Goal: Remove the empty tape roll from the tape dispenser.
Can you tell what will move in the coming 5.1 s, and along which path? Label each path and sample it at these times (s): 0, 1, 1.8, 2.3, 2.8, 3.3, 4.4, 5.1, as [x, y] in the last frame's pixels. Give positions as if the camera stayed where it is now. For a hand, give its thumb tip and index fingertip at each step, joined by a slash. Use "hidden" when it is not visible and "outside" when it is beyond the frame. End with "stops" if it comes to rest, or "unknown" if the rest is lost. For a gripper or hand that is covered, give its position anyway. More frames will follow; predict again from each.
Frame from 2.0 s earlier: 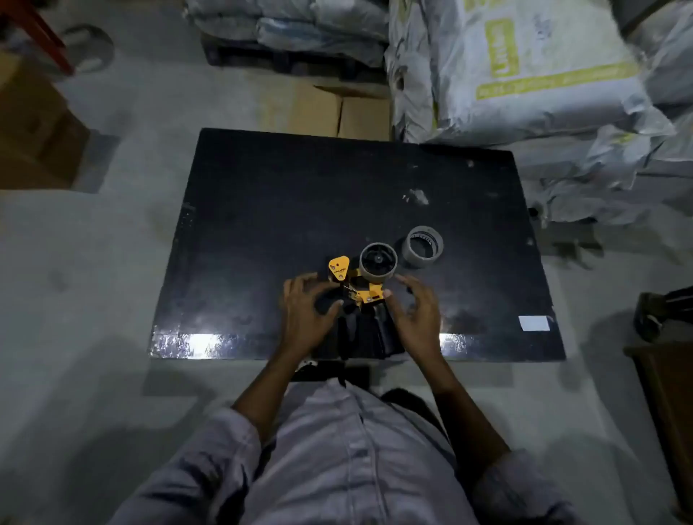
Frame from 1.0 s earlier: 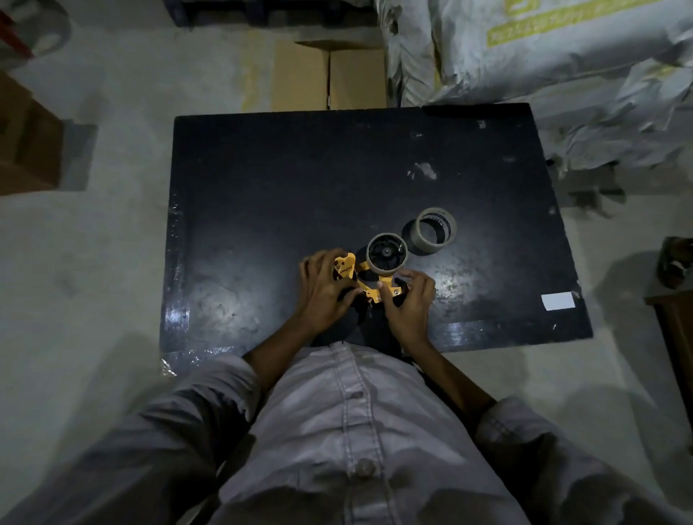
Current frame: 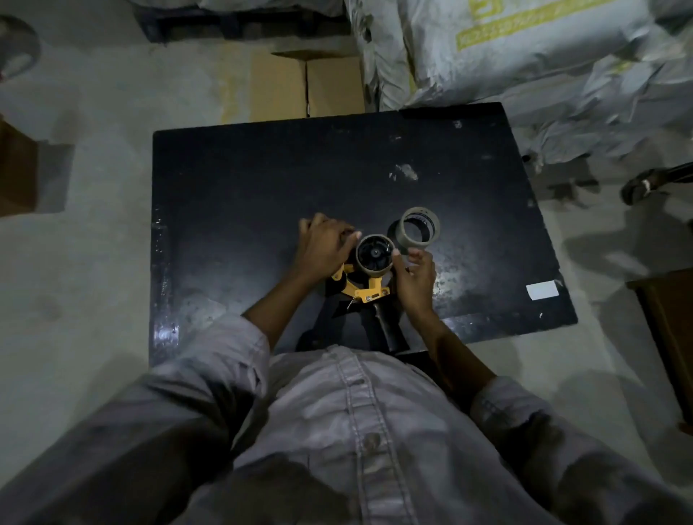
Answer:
yellow and black tape dispenser: [365, 283] [366, 298] stops
empty cardboard tape roll: [375, 253] [376, 269] [376, 271] [375, 271] [374, 271] [374, 270] [374, 269] [380, 263]
left hand: [356, 227]/[351, 231] [368, 264]/[357, 256] [370, 266]/[357, 271] [369, 265]/[360, 272] [367, 265]/[361, 270] [370, 264]/[360, 265] [377, 267]/[357, 260] [383, 261]/[369, 247]
right hand: [394, 246]/[406, 249] [384, 260]/[391, 257] [376, 265]/[382, 272] [379, 266]/[395, 280] [378, 264]/[394, 278] [377, 264]/[391, 274] [375, 262]/[388, 272] [382, 264]/[394, 264]

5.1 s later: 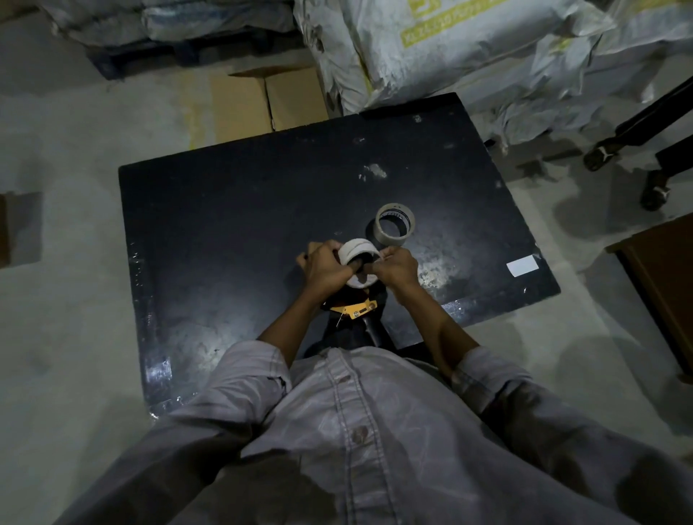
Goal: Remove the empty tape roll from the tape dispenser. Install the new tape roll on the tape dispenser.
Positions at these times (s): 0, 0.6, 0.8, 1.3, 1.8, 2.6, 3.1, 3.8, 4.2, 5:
empty cardboard tape roll: [360, 263] [417, 250] [416, 263] [412, 258] stops
full roll of clear tape: [394, 224] [394, 224] [394, 224] [392, 225] [378, 192] [339, 234] [330, 255] [338, 264] [339, 261] [352, 263]
left hand: [364, 260]/[348, 249] [379, 235]/[367, 235] [374, 231]/[366, 231] [356, 232]/[352, 229] [358, 207]/[359, 206] [345, 241]/[331, 225] [332, 280]/[324, 231] [334, 285]/[331, 234] [331, 274]/[323, 228] [335, 251]/[325, 240]
right hand: [364, 264]/[376, 262] [422, 267]/[426, 265] [423, 269]/[438, 273] [370, 243]/[390, 203] [396, 176]/[375, 205] [335, 258]/[352, 209] [353, 248]/[352, 232] [364, 259]/[364, 255] [364, 257]/[366, 249] [367, 258]/[378, 247]

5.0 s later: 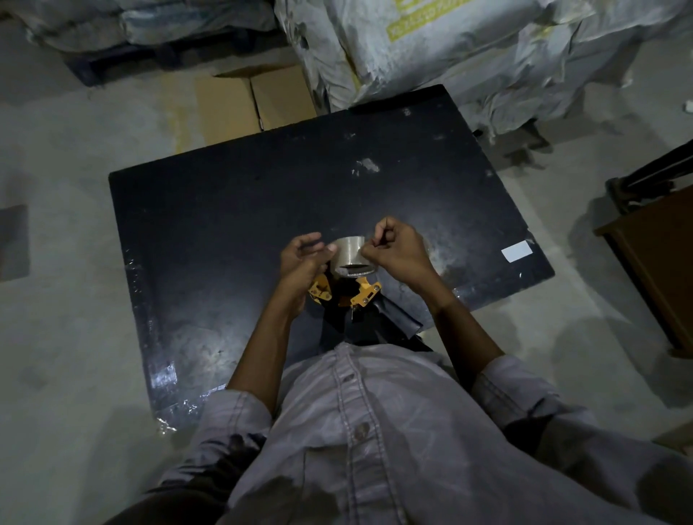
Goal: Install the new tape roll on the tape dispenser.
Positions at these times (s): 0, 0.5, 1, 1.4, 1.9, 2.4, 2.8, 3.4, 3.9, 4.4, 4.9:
left hand: [334, 245]/[323, 236] [347, 247]/[342, 261] [335, 259]/[336, 261] [334, 268]/[333, 269] [334, 274]/[334, 273] [334, 278]/[336, 278] [335, 273]/[334, 266] [334, 272]/[333, 273] [341, 273]/[340, 271] [344, 286]/[345, 279] [315, 261]/[307, 262]
right hand: [366, 251]/[376, 240] [350, 260]/[360, 251] [356, 240]/[363, 226] [349, 279]/[360, 220] [345, 283]/[363, 227] [347, 287]/[355, 228] [344, 278]/[361, 225] [346, 282]/[360, 229] [354, 284]/[357, 221] [356, 277]/[332, 226] [355, 274]/[323, 227]

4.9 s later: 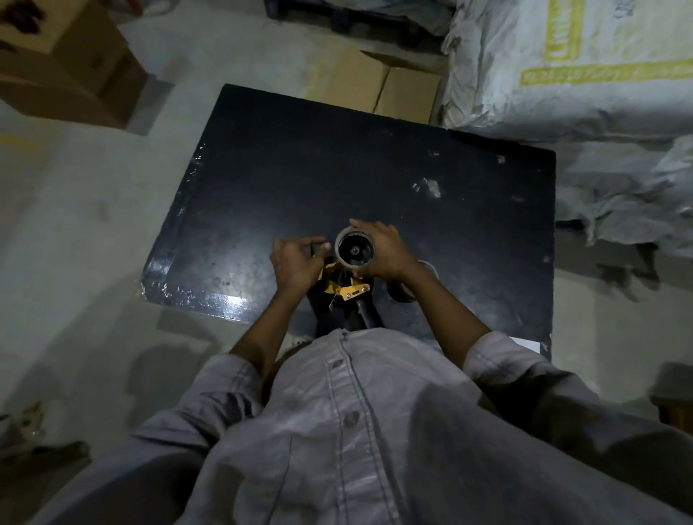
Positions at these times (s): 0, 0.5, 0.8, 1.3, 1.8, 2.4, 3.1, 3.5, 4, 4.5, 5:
left hand: [328, 239]/[324, 238] [336, 238]/[331, 243] [338, 237]/[334, 235] [338, 239]/[343, 240] [338, 239]/[341, 240] [350, 218]/[349, 245] [344, 217]/[344, 245] [344, 218]/[346, 249] [343, 237]/[341, 251] [338, 239]/[332, 256] [335, 237]/[329, 257]
right hand: [356, 272]/[355, 216] [356, 273]/[350, 218] [356, 272]/[347, 219] [354, 273]/[346, 220] [355, 276]/[348, 225] [364, 231]/[364, 243] [367, 225]/[365, 241] [368, 225]/[365, 243] [367, 237]/[368, 246] stops

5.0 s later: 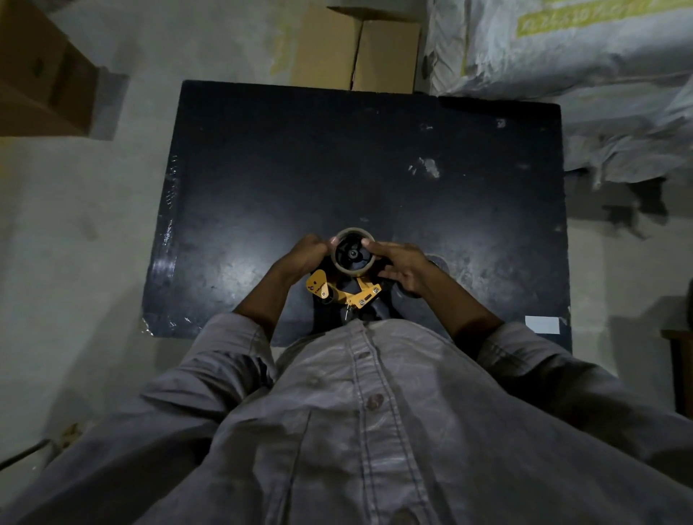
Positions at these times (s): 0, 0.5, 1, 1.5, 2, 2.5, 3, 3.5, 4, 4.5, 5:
left hand: [334, 239]/[330, 260] [333, 248]/[331, 265] [334, 238]/[338, 254] [337, 237]/[340, 254] [339, 244]/[339, 251] [337, 243]/[337, 252] [350, 247]/[342, 260] [347, 251]/[339, 262] [345, 256]/[336, 263] stops

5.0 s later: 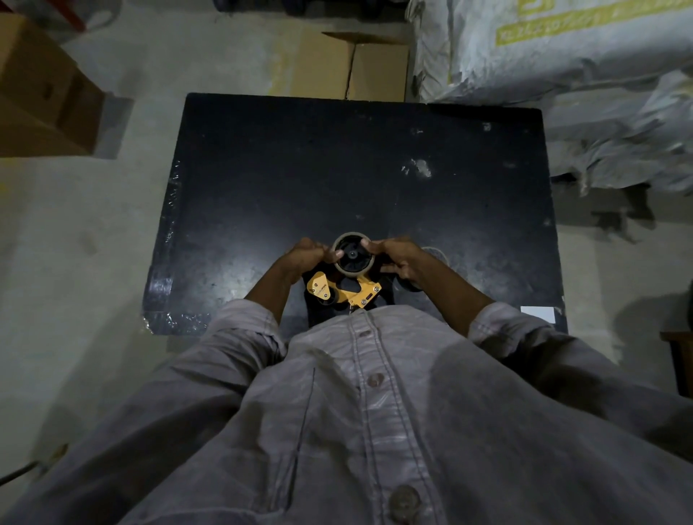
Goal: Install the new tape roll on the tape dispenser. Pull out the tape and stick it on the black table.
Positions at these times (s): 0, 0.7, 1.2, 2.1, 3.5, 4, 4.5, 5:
yellow and black tape dispenser: [353, 285] [352, 289] [351, 288] [349, 289] [356, 268] [357, 267] [395, 237] [393, 242]
full roll of clear tape: [353, 254] [350, 259] [346, 258] [344, 259] [355, 239] [354, 240] [404, 212] [405, 215]
left hand: [341, 252]/[335, 258] [339, 253]/[331, 259] [349, 287]/[325, 276] [332, 285]/[327, 290] [334, 285]/[331, 288] [333, 293]/[329, 296] [330, 299]/[325, 305] [352, 280]/[342, 290]
right hand: [359, 242]/[364, 247] [359, 247]/[365, 255] [355, 260]/[375, 277] [364, 306]/[367, 308] [371, 258]/[391, 268] [373, 256]/[393, 269] [405, 239]/[415, 256] [423, 240]/[433, 250]

